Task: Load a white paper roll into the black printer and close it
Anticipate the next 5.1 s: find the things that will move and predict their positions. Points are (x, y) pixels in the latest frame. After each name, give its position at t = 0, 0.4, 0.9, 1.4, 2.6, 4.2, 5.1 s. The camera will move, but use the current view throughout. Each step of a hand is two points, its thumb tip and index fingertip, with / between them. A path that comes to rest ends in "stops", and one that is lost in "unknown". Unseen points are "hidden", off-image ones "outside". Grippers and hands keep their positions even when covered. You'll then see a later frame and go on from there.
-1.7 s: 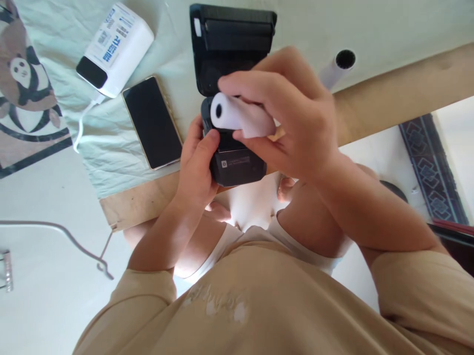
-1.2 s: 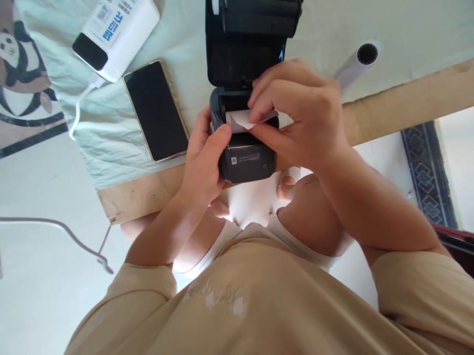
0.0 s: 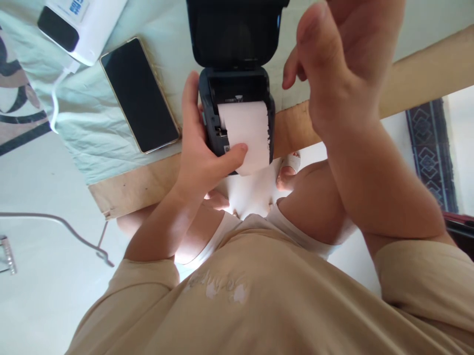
black portable printer: (236, 107) (236, 109) (237, 113) (239, 116) (238, 113) (245, 107) (246, 105)
white paper roll with narrow core: (243, 134) (246, 142) (248, 149) (246, 156) (245, 154) outside (295, 63)

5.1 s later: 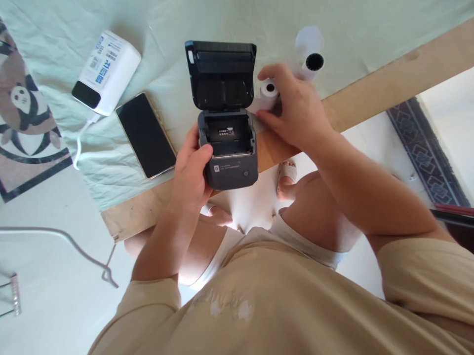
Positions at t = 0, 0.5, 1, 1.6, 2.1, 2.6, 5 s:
black portable printer: (228, 133) (228, 136) (228, 136) (229, 136) (229, 137) (229, 145) (227, 143)
white paper roll with wide black core: (310, 59) (303, 70) (311, 53) (311, 60) (315, 68) (246, 126) (236, 173)
right hand: (264, 117)/(257, 86) (313, 92)/(311, 57) (305, 76)/(330, 19) (318, 60)/(316, 52) (316, 49)/(309, 51) (225, 149)/(228, 110) (236, 155)/(234, 138)

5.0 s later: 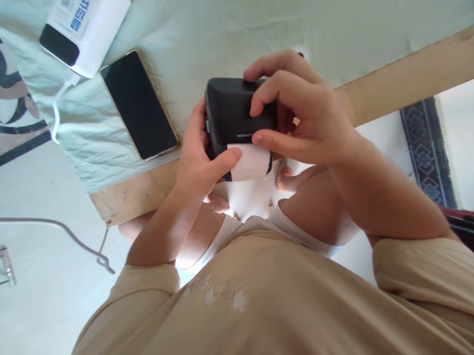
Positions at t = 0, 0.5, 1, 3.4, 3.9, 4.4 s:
right hand: (251, 138)/(249, 118) (245, 148)/(238, 94) (246, 149)/(237, 96) unknown

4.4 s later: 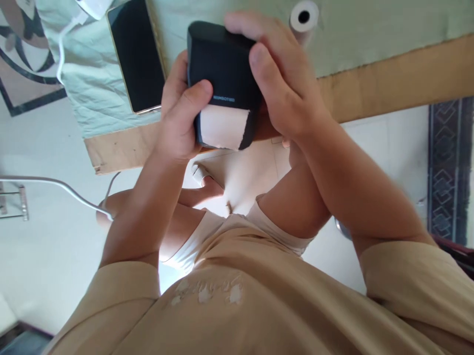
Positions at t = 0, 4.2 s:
black portable printer: (224, 84) (204, 65)
white paper roll with wide black core: (224, 127) outside
left hand: (207, 74)/(217, 56) (183, 68)/(204, 65)
right hand: (251, 54)/(224, 26) outside

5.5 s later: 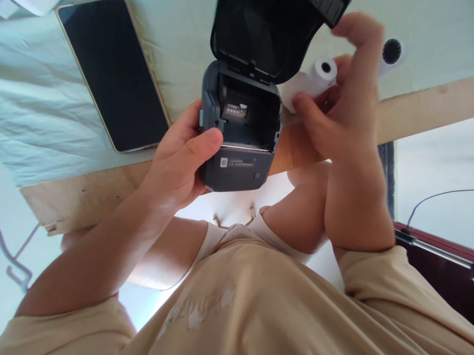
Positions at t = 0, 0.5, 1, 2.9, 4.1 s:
black portable printer: (243, 113) (243, 113) (237, 122) (238, 108) (236, 120)
white paper roll with narrow core: (310, 83) (328, 88) hidden (239, 140) (237, 174)
left hand: (227, 122)/(233, 107) (233, 128)/(234, 107) (224, 125)/(227, 99) (226, 154)/(220, 120) (203, 117)/(218, 93)
right hand: (300, 105)/(309, 45) (325, 87)/(326, 45) unknown

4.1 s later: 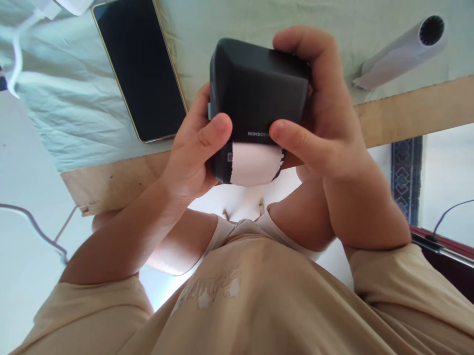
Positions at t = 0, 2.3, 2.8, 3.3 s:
black portable printer: (256, 106) (267, 102) (265, 107) (249, 104)
white paper roll with narrow core: (256, 161) (268, 118) hidden hidden
left hand: (225, 102)/(237, 81) (238, 111)/(252, 93) (248, 121)/(258, 100) (221, 94)/(238, 101)
right hand: (270, 149)/(269, 51) (274, 116)/(270, 82) unknown

